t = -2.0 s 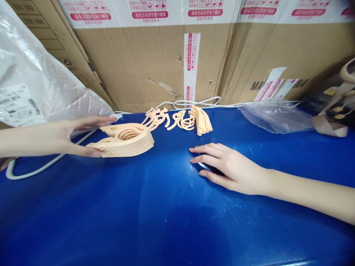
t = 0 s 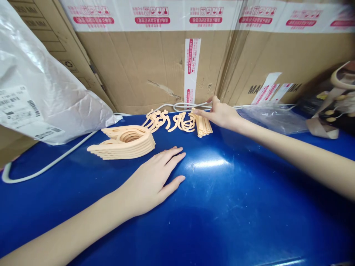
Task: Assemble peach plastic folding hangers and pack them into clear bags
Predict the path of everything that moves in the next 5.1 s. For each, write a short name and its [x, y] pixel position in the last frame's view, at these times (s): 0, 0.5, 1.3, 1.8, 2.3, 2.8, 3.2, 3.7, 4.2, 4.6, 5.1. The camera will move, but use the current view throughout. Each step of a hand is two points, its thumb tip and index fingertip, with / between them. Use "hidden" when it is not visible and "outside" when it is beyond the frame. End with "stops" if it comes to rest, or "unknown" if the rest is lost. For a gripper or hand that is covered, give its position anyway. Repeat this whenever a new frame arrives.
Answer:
peach curved hanger arm: hidden hidden [213, 120] [215, 122] [225, 110] [199, 177] [199, 186] [205, 188] stops
peach curved hanger arm: hidden hidden [217, 119] [219, 122] [224, 106] [197, 171] [198, 180] [201, 180] stops
peach hanger hook: hidden hidden hidden hidden hidden hidden hidden hidden [183, 125] [178, 138] [167, 158]
left hand: [184, 177]/[186, 155] [183, 177]/[185, 156] [183, 177]/[186, 156] [184, 177]/[186, 156] [183, 176]/[186, 150] [183, 182]/[183, 176] [185, 194]/[177, 188] [184, 191]/[177, 189] [187, 196]/[177, 188] [156, 124]/[151, 124] [169, 114]/[162, 113]
right hand: [195, 111]/[207, 105] [203, 113]/[205, 107] [210, 115]/[214, 111] [209, 120]/[214, 119] [224, 116]/[227, 115] [206, 180]/[200, 176] [202, 188]/[197, 181] [187, 129]/[190, 128] [187, 130]/[188, 131] [187, 147]/[187, 148] [178, 168]/[179, 170]

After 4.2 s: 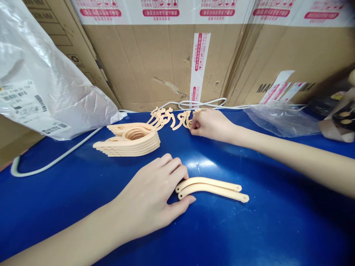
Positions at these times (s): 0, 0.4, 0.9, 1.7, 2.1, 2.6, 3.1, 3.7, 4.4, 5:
peach hanger hook: [190, 124] [185, 137] [174, 158] [185, 170] [185, 170] [185, 170] [185, 170] [185, 170] [182, 166] [169, 154]
peach hanger end clip: hidden hidden hidden [179, 101] [211, 134] [210, 150] [211, 149] [212, 151] [212, 155] [212, 155]
peach hanger end clip: hidden hidden hidden [176, 99] [208, 132] [208, 147] [209, 145] [210, 148] stops
left hand: [195, 197]/[184, 189] [165, 122]/[158, 122] [175, 112]/[167, 111] [186, 91]/[180, 93] [205, 113]/[206, 117] [206, 154]/[201, 145] [203, 152]/[204, 149] [196, 148]/[197, 145] [175, 163]/[175, 169] [180, 172]/[183, 181]
right hand: [193, 129]/[194, 130] [194, 147]/[194, 148] [185, 167]/[186, 170] [230, 188]/[225, 175] [207, 152]/[202, 154] [220, 151]/[219, 158] [222, 145]/[214, 143] [223, 147]/[220, 142] [222, 152]/[215, 150] [188, 155]/[173, 151]

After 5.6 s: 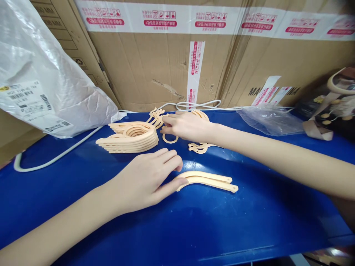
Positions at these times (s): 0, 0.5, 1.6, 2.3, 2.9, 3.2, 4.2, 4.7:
peach curved hanger arm: [205, 182] [205, 182] [221, 201] [219, 216] [189, 176] [159, 161] [180, 158] [180, 157]
peach hanger hook: [165, 138] [173, 138] [198, 140] [198, 143] [201, 135] [209, 126] [203, 129] [203, 129]
left hand: [185, 178]/[177, 176] [186, 190]/[180, 189] [191, 194]/[188, 196] [197, 205]/[187, 199] [170, 140]/[166, 152] [173, 140]/[172, 153] [183, 161]/[187, 157] [181, 161]/[188, 154]
right hand: [170, 130]/[168, 132] [173, 128]/[173, 130] [188, 155]/[191, 157] [190, 157]/[191, 157] [191, 150]/[191, 155] [197, 141]/[196, 144] [198, 142]/[197, 121] [198, 141]/[198, 131]

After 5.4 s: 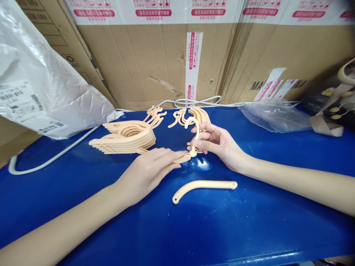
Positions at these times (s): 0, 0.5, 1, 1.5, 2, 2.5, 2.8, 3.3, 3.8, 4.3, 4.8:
peach curved hanger arm: [179, 160] [179, 159] [179, 159] [181, 159] [181, 159] [181, 158] [182, 158] [152, 163] [165, 175] stops
peach curved hanger arm: [204, 184] [204, 184] [204, 184] [204, 184] [204, 184] [204, 184] [204, 184] [204, 184] [204, 184] [198, 171] [205, 169]
peach hanger hook: [197, 130] [198, 130] [199, 131] [200, 131] [201, 131] [203, 131] [203, 134] [200, 138] [185, 135] [181, 134] [182, 134]
left hand: [176, 166]/[186, 156] [175, 166]/[184, 154] [177, 166]/[184, 155] [177, 166]/[185, 154] [177, 166]/[183, 155] [176, 165]/[184, 152] [175, 165]/[183, 152] [181, 165]/[182, 159] [186, 161]/[181, 163] [186, 149]/[188, 152] [186, 152]/[188, 151]
right hand: [193, 143]/[193, 132] [192, 145]/[196, 136] [192, 145]/[197, 136] [192, 145]/[198, 137] [192, 144]/[199, 139] [191, 145]/[200, 142] [191, 147]/[200, 145] [189, 156]/[197, 151] [187, 173]/[195, 172] [205, 169]/[201, 169] [215, 165]/[199, 166]

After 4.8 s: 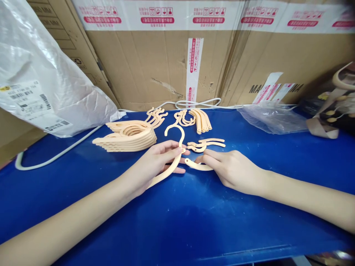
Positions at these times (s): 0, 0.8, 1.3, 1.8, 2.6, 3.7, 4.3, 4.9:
peach curved hanger arm: [166, 173] [166, 180] [168, 180] [173, 178] [171, 176] [212, 153] [207, 154] [202, 168]
peach curved hanger arm: [204, 167] [202, 164] [200, 166] [201, 167] [206, 143] [208, 137] [202, 142] [212, 137]
peach hanger hook: [183, 133] [191, 139] [191, 139] [193, 141] [205, 166] [212, 146] [208, 144] [208, 145]
peach hanger end clip: [205, 146] [205, 146] [205, 146] [205, 146] [205, 146] [179, 159] [162, 165] [162, 165]
peach hanger end clip: [204, 141] [204, 141] [204, 141] [204, 141] [204, 141] [176, 152] [165, 152] [189, 175]
left hand: [186, 150]/[188, 149] [193, 155]/[193, 160] [194, 156]/[192, 164] [191, 159]/[190, 170] [204, 186]/[199, 177] [162, 169]/[170, 165] [140, 172]/[159, 162] [177, 173]/[185, 175]
right hand: [214, 164]/[198, 164] [202, 169]/[198, 162] [201, 172]/[198, 166] [201, 172]/[201, 170] [206, 164]/[204, 159] [215, 139]/[209, 142] [202, 157]/[201, 153] [204, 172]/[205, 170]

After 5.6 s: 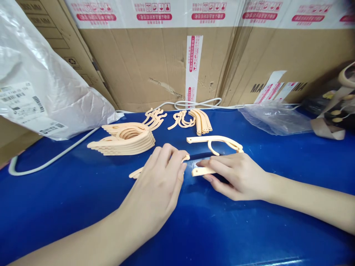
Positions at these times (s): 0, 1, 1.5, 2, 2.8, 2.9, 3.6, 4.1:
peach curved hanger arm: [206, 171] [202, 173] [202, 173] [203, 174] [201, 179] [201, 179] [199, 171] [198, 174]
peach curved hanger arm: [215, 138] [216, 138] [217, 137] [217, 138] [216, 140] [215, 140] [209, 144] [207, 147]
peach hanger hook: [211, 148] [212, 149] [213, 148] [213, 149] [211, 152] [211, 152] [203, 153] [203, 155]
peach hanger end clip: [183, 157] [180, 170] [184, 169] [185, 173] [184, 179] [184, 179] [182, 173] [181, 177]
left hand: [183, 165]/[190, 161] [182, 174]/[195, 153] [183, 172]/[181, 180] [188, 176]/[189, 184] [192, 183]/[181, 186] [191, 182]/[179, 185] [188, 174]/[175, 177] [188, 178]/[177, 182]
right hand: [206, 177]/[199, 170] [205, 178]/[195, 167] [205, 177]/[196, 166] [207, 179]/[196, 167] [206, 185]/[194, 169] [205, 185]/[195, 170] [201, 176]/[191, 171] [200, 179]/[191, 177]

